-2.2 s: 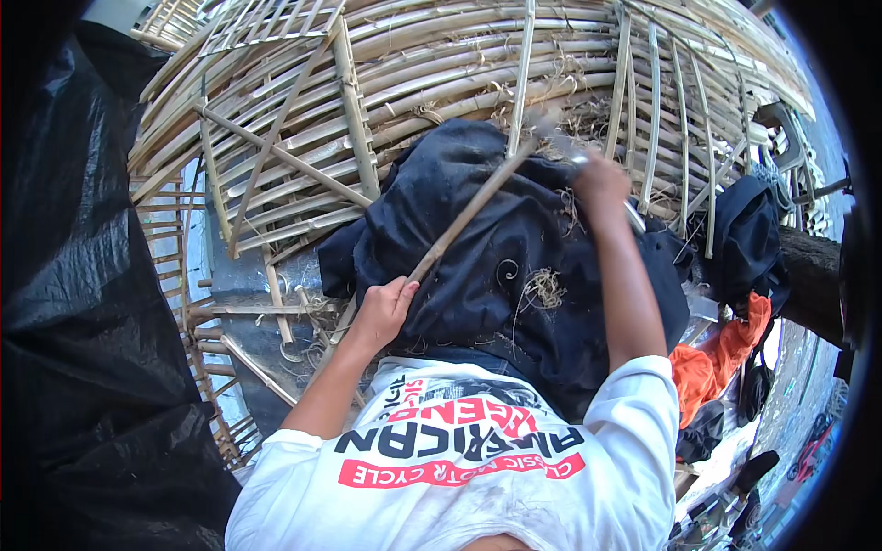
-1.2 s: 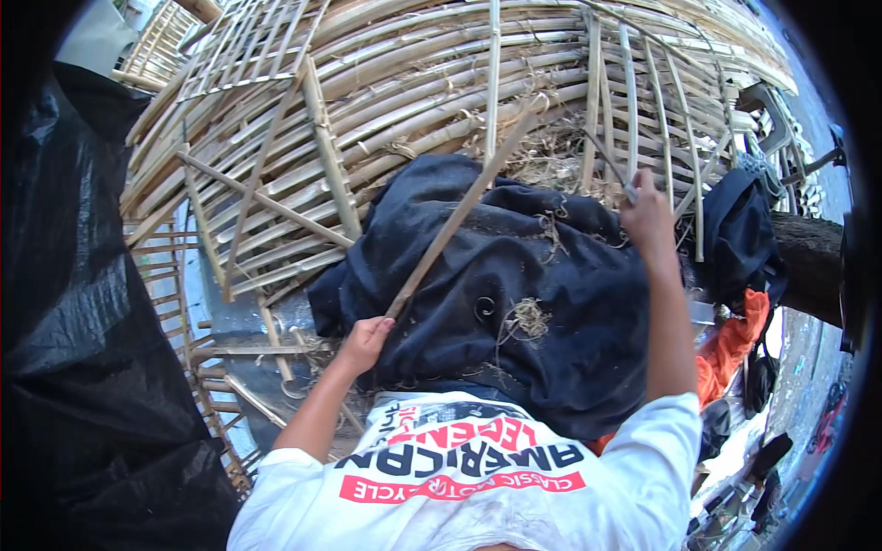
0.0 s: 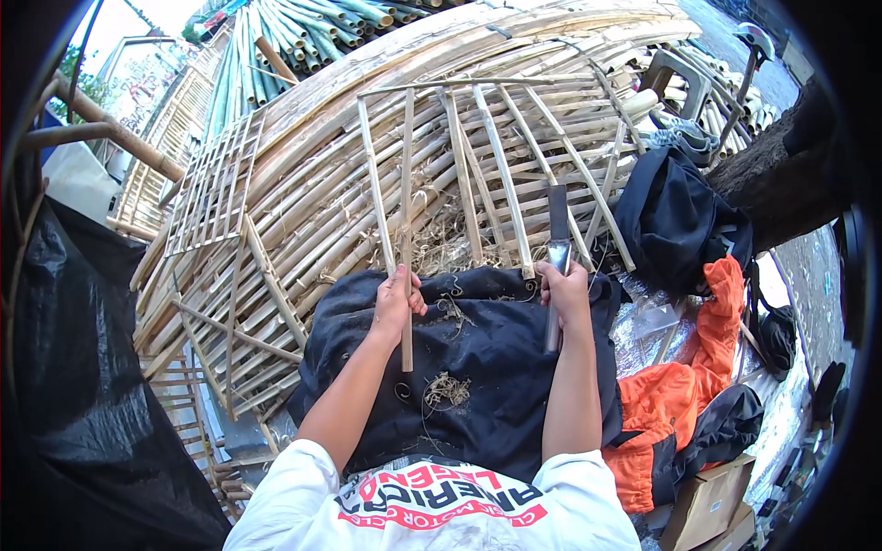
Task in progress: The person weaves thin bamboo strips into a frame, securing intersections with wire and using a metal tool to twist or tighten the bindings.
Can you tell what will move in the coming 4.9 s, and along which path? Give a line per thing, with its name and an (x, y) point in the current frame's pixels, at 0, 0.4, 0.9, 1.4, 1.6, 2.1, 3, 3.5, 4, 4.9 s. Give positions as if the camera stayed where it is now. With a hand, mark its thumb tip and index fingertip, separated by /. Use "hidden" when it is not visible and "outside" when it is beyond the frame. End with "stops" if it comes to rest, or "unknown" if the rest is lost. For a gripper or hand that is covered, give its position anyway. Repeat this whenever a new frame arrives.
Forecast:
metal-handled knife: (558, 258) (532, 225) (541, 229) (587, 236) (570, 239) (551, 240) (551, 237) (538, 244) (529, 192) (525, 223)
thin bamboo strip: (407, 227) (424, 216) (426, 200) (441, 196) (447, 200) (447, 198) (446, 199) (451, 197) stops
U-shaped bamboo frame: (503, 174) (503, 160) (509, 170) (531, 175) (532, 179) (527, 183) (521, 178) (524, 182) (508, 176) (518, 183)
left hand: (402, 262)/(418, 282) (419, 241)/(434, 262) (423, 222)/(437, 241) (436, 220)/(450, 241) (444, 223)/(454, 244) (444, 224)/(453, 246) (444, 226)/(452, 249) (448, 226)/(457, 247) (457, 228)/(465, 239) (460, 231)/(465, 238)
right hand: (540, 261)/(546, 267) (522, 240)/(538, 237) (531, 245)/(536, 237) (564, 252)/(569, 250) (551, 258)/(559, 255) (537, 255)/(543, 247) (538, 249)/(546, 245) (533, 260)/(544, 250) (519, 204)/(528, 199) (519, 240)/(530, 239)

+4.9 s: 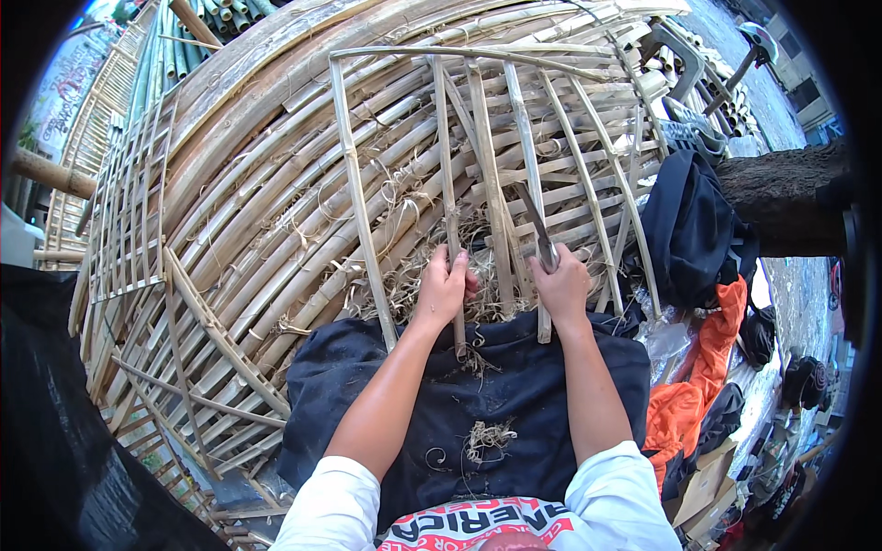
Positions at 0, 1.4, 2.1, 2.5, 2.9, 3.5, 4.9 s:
metal-handled knife: (542, 238) (550, 251) (548, 258) (547, 261) (552, 248) (576, 228) (314, 468)
thin bamboo strip: (449, 201) (446, 198) (447, 203) (447, 200) (447, 197) (494, 321) (494, 321)
U-shaped bamboo frame: (533, 186) (542, 191) (538, 193) (538, 192) (538, 192) (536, 220) (536, 220)
left hand: (461, 252)/(464, 258) (454, 251)/(462, 260) (462, 270)/(471, 277) (472, 271)/(470, 278) (479, 278)/(445, 270) (463, 277)/(431, 263) (348, 484)/(331, 475)
right hand: (535, 262)/(547, 259) (543, 262)/(550, 258) (543, 273)/(552, 268) (537, 273)/(551, 268) (541, 259)/(556, 259) (559, 240)/(569, 238) (647, 352)/(652, 347)

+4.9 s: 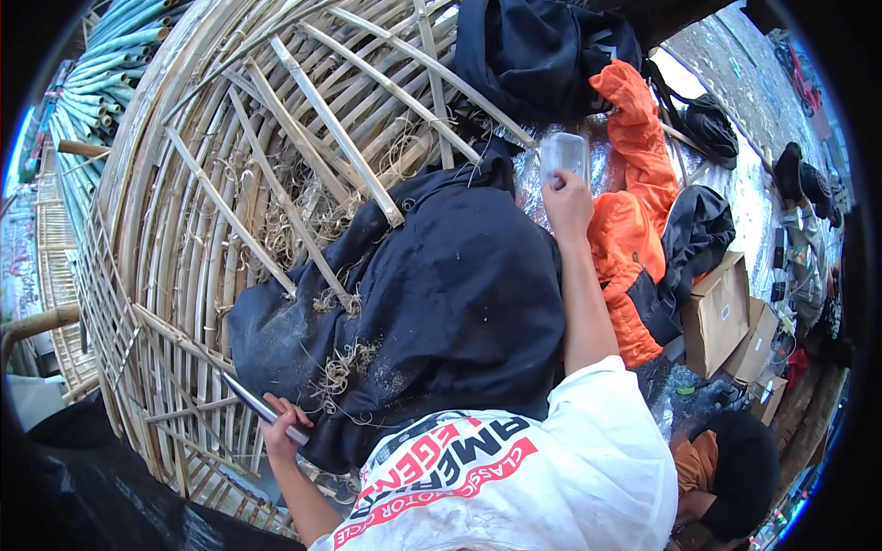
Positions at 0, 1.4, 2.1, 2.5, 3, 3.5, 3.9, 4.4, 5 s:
metal-handled knife: (260, 406) (265, 397) (332, 307) (348, 304) (357, 309) (359, 308) (363, 308) (390, 276) (409, 246)
left hand: (291, 413)/(280, 411) (289, 403)/(287, 403) (372, 377)/(362, 373) (399, 374)/(377, 348) (408, 396)/(391, 368) (381, 400)/(368, 370) (368, 393)/(356, 366) (365, 396)/(356, 373) (353, 396)/(345, 373)
right hand: (547, 183)/(555, 176) (553, 189)/(561, 190) (356, 356)/(359, 358) (361, 354)/(363, 358) (366, 348)/(366, 353) (372, 342)/(375, 348) (374, 342)/(377, 348) (386, 275)/(384, 283) (422, 250)/(408, 258)

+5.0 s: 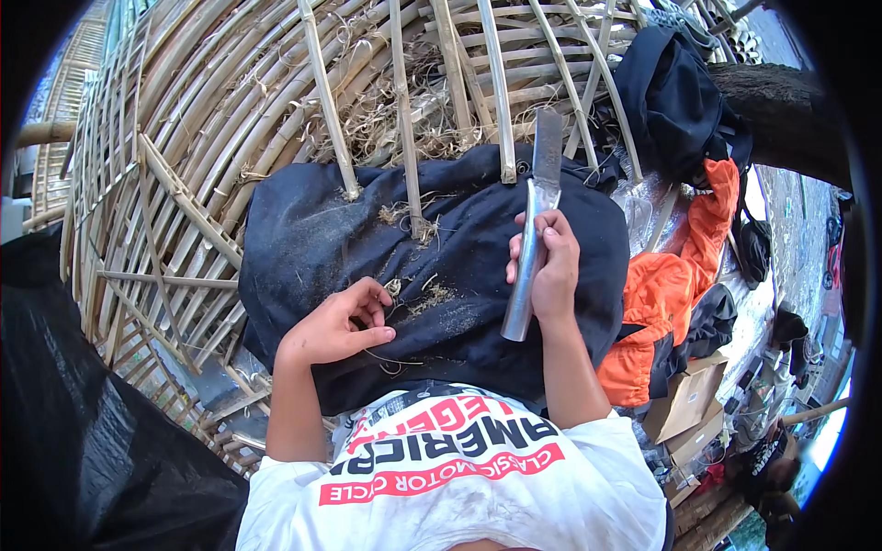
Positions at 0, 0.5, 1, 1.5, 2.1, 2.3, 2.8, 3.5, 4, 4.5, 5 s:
metal-handled knife: (537, 214) (496, 266) (470, 243) (528, 233) (472, 262) (494, 253) (497, 258) (535, 228) (531, 187) (513, 34) (546, 57)
thin bamboo strip: (402, 96) (402, 96) (402, 96) (402, 96) (402, 96) (402, 96) (402, 96) (402, 96) (402, 96) (402, 96) (392, 66)
left hand: (390, 336)/(386, 307) (341, 338)/(340, 311) (312, 319)/(305, 302) (311, 316)/(310, 311) (308, 304)/(307, 302) (309, 304)/(308, 301) (309, 304)/(308, 303) (324, 346)/(333, 312) (440, 370)/(451, 324) (395, 70)/(375, 71) (398, 91)/(384, 97)
right hand: (549, 225)/(528, 224) (502, 266)/(493, 273) (468, 246)/(463, 261) (537, 247)/(523, 257) (473, 266)/(472, 276) (503, 257)/(497, 267) (499, 262)/(494, 273) (548, 232)/(538, 248) (543, 199)/(538, 215) (512, 38)/(511, 37) (538, 62)/(539, 61)

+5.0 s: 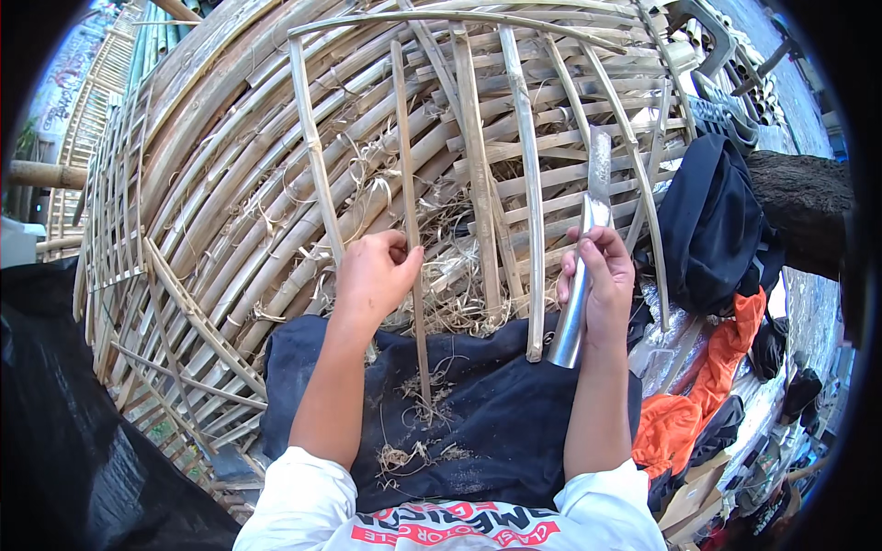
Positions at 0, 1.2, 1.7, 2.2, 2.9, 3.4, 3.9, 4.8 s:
metal-handled knife: (593, 227) (565, 221) (562, 221) (559, 220) (557, 220) (565, 214) (563, 235) (563, 235)
thin bamboo strip: (411, 214) (430, 194) (431, 192) (426, 188) (430, 167) stops
U-shaped bamboo frame: (531, 172) (531, 172) (531, 172) (531, 172) (531, 172) (539, 172) (542, 174) (560, 269)
left hand: (418, 252)/(402, 252) (446, 211)/(424, 223) (447, 202)/(429, 222) (444, 196)/(426, 216) (436, 186)/(400, 188) (416, 26)/(420, 14) (418, 25)/(408, 18) (422, 27)/(420, 19)
right hand: (583, 241)/(584, 234) (551, 238)/(552, 231) (549, 239)/(549, 233) (538, 242)/(540, 236) (536, 240)/(537, 233) (548, 237)/(544, 232) (571, 253)/(573, 249) (434, 13)/(433, 18)

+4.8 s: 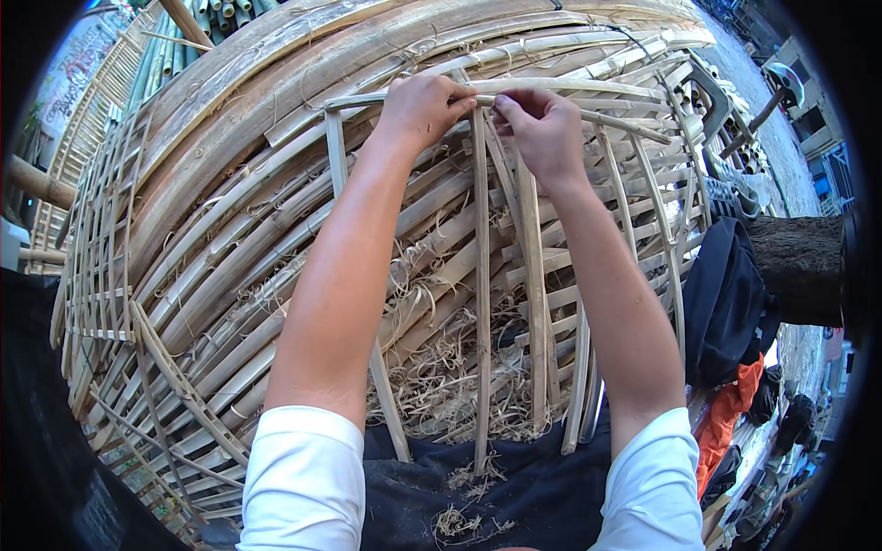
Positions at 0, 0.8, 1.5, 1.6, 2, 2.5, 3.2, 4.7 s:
U-shaped bamboo frame: (579, 358) (585, 309) (568, 133) (575, 248) (580, 256) stops
right hand: (499, 94)/(494, 98) (482, 82)/(481, 77) (509, 160)/(515, 155) (472, 240)/(498, 210) (476, 259)/(492, 223) (473, 258)/(485, 225) (475, 257)/(488, 221) (470, 264)/(490, 230)

